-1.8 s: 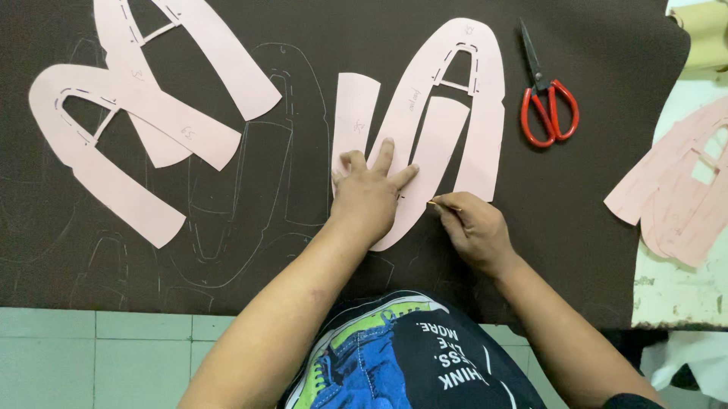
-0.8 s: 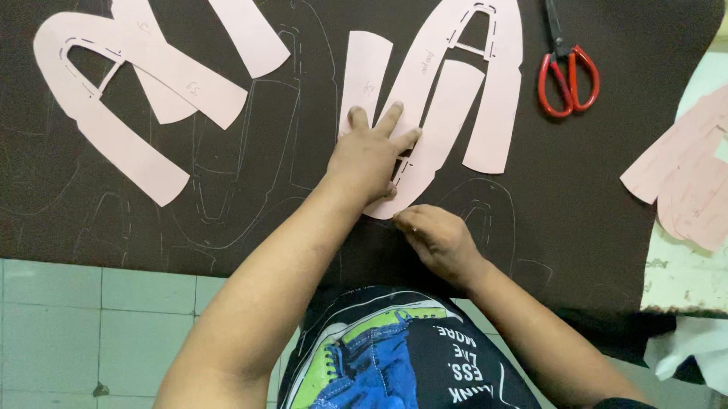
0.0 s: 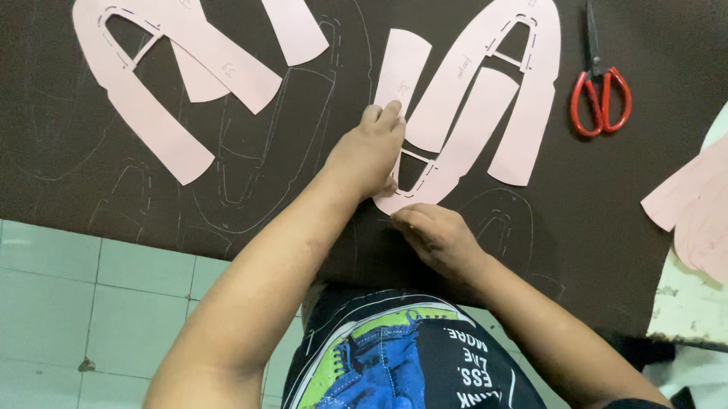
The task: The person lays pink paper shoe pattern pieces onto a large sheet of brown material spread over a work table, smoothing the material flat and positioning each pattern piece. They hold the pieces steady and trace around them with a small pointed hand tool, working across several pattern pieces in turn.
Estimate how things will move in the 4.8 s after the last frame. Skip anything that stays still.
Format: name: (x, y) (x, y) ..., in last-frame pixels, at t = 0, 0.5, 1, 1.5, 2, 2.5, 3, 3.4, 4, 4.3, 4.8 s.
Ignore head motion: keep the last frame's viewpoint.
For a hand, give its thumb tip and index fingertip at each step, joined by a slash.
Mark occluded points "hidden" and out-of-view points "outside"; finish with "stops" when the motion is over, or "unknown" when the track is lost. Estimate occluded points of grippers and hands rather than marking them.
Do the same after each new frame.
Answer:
pink paper shoe pattern: (537, 91) (537, 91) (537, 91) (537, 91) (537, 91) (537, 91) (537, 91) (537, 91) (537, 91) (532, 89) (684, 77)
thin yellow tracing tool: (418, 223) (420, 222) (395, 191) (400, 200) (405, 209) (410, 218) (411, 223) (435, 212) hidden hidden hidden
left hand: (386, 187)/(397, 126) (388, 186)/(403, 123) (435, 222)/(434, 205) (433, 224)/(431, 211) (429, 233)/(437, 193) (401, 203)/(401, 174) (399, 204)/(398, 162) (397, 196)/(432, 182) (393, 201)/(424, 180) (388, 216)/(402, 176) (380, 189)/(359, 156)
right hand: (401, 228)/(397, 219) (431, 229)/(427, 218) (404, 191)/(396, 182) (395, 172)/(384, 164) (395, 208)/(389, 201) (424, 225)/(420, 216) (417, 237)/(411, 226) (441, 219)/(439, 209) (507, 153)/(525, 134) (511, 139)/(533, 136) (602, 120)/(606, 116)

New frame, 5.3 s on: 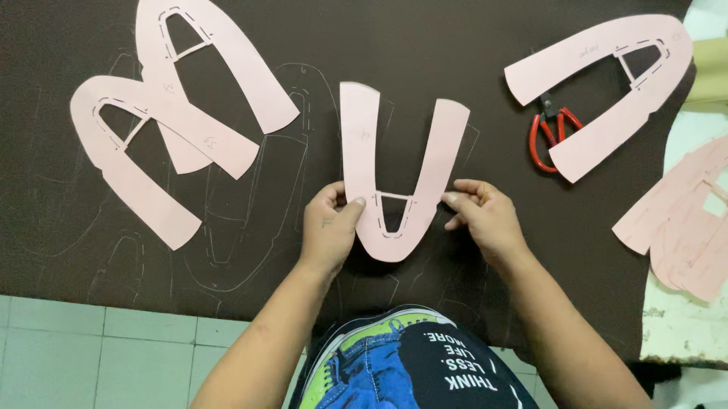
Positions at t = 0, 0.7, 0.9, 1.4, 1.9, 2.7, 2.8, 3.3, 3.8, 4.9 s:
pink paper shoe pattern with red print on its back: (431, 182) (438, 195) stops
left hand: (363, 195)/(363, 183) (355, 212)/(345, 189) (352, 212)/(338, 171) (347, 208)/(348, 173) (341, 204)/(350, 171) (354, 212)/(347, 167) (353, 211)/(347, 167) (349, 210)/(344, 165) (351, 210)/(344, 164) (362, 221)/(360, 181)
right hand: (453, 194)/(457, 183) (453, 199)/(454, 199) (450, 203)/(453, 203) (452, 200)/(455, 202) (449, 202)/(454, 206) (445, 200)/(452, 205) (443, 199)/(452, 205) (448, 212)/(461, 174) stops

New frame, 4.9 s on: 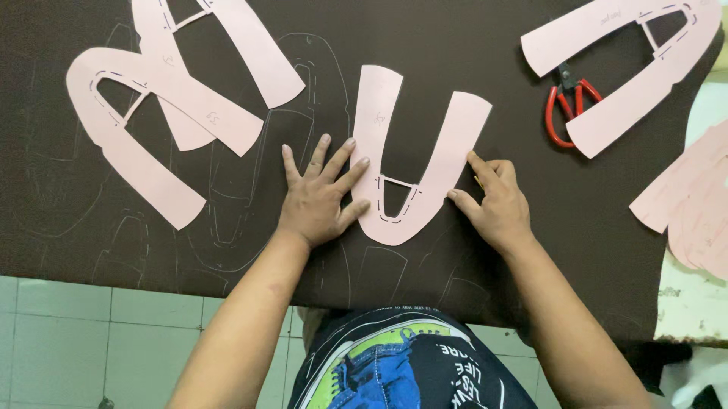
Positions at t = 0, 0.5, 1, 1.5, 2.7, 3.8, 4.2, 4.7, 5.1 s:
thin yellow tracing tool: hidden hidden hidden (445, 204) (436, 205) (423, 221) (403, 224) (401, 224) (394, 229)
left hand: (367, 203)/(365, 163) (370, 211)/(366, 161) (374, 217)/(370, 167) (374, 211)/(369, 164) (376, 212)/(371, 164) stops
right hand: (451, 196)/(471, 154) (451, 199)/(472, 160) (452, 201)/(473, 160) (454, 189)/(447, 191) (428, 207)/(430, 202) (412, 224)/(415, 217) (404, 232)/(405, 224) (404, 228)/(402, 219) (393, 230)/(390, 221)

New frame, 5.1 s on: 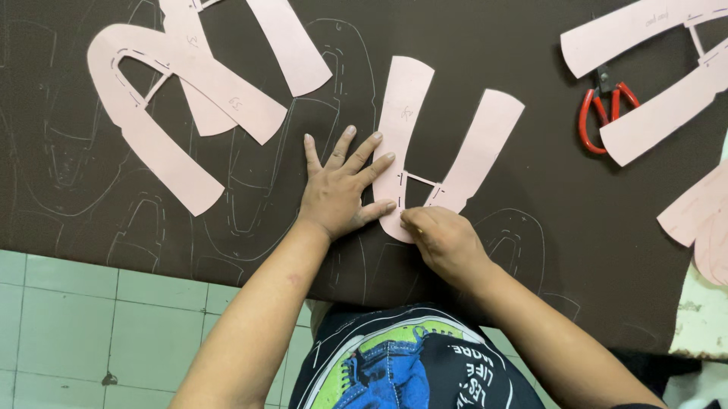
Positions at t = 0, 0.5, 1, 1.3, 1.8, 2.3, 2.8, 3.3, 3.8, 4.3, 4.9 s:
pink paper shoe pattern: (692, 90) (692, 90) (692, 90) (692, 90) (692, 90) (692, 90) (692, 90) (692, 90) (692, 90) (692, 90) (713, 63)
red-handled scissors: (606, 93) (606, 93) (606, 93) (606, 93) (606, 93) (606, 93) (606, 93) (606, 93) (606, 93) (606, 93) (624, 67)
thin yellow tracing tool: (409, 225) (412, 198) (404, 215) (404, 205) (406, 187) (433, 174) (466, 194) (448, 191) (408, 179) (425, 163) (477, 136)
left hand: (396, 208)/(393, 156) (395, 208)/(391, 156) (394, 209)/(391, 157) (396, 209)/(392, 158) (395, 211)/(394, 158) (394, 209)/(391, 158) (391, 208)/(388, 158) (391, 207)/(389, 157) (393, 209)/(390, 157) (390, 208)/(387, 157) (382, 210)/(378, 163)
right hand: (408, 226)/(406, 217) (417, 205)/(413, 196) (410, 223)/(404, 213) (404, 217)/(404, 206) (412, 193)/(407, 182) (444, 180)/(437, 173) (454, 197)/(454, 192) (447, 193)/(449, 188) (411, 184)/(409, 174) (437, 167)/(427, 161) (575, 122)/(620, 98)

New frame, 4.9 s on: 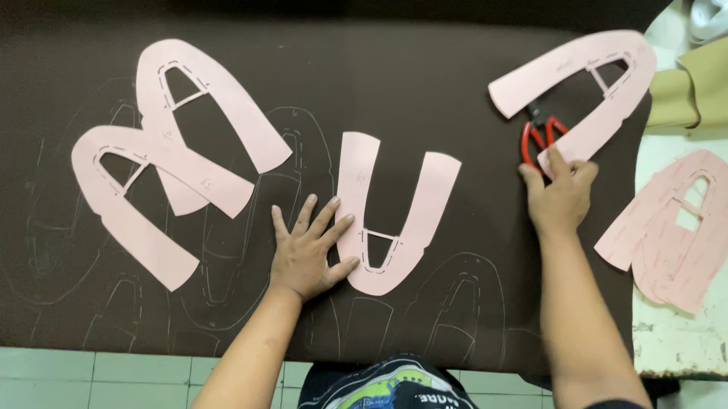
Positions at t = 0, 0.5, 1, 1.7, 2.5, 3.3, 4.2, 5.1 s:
pink paper shoe pattern with red print on its back: (420, 224) (419, 225) (540, 156) (490, 174) stops
pink paper shoe pattern: (605, 118) (618, 98) stops
red-handled scissors: (540, 124) (577, 88) stops
thin yellow tracing tool: (434, 186) (470, 163) (485, 187) (507, 221) (501, 226) (507, 224) (498, 228) (497, 227)
left hand: (356, 261)/(349, 217) (361, 260)/(355, 216) (363, 230)/(351, 185) (366, 228)/(357, 195) (360, 236)/(361, 213) (364, 232)/(357, 206) stops
right hand: (518, 165)/(551, 143) (443, 181)/(459, 153) (540, 217)/(553, 202) (479, 224)/(482, 216) (472, 229)/(481, 223) (475, 225)/(478, 223) stops

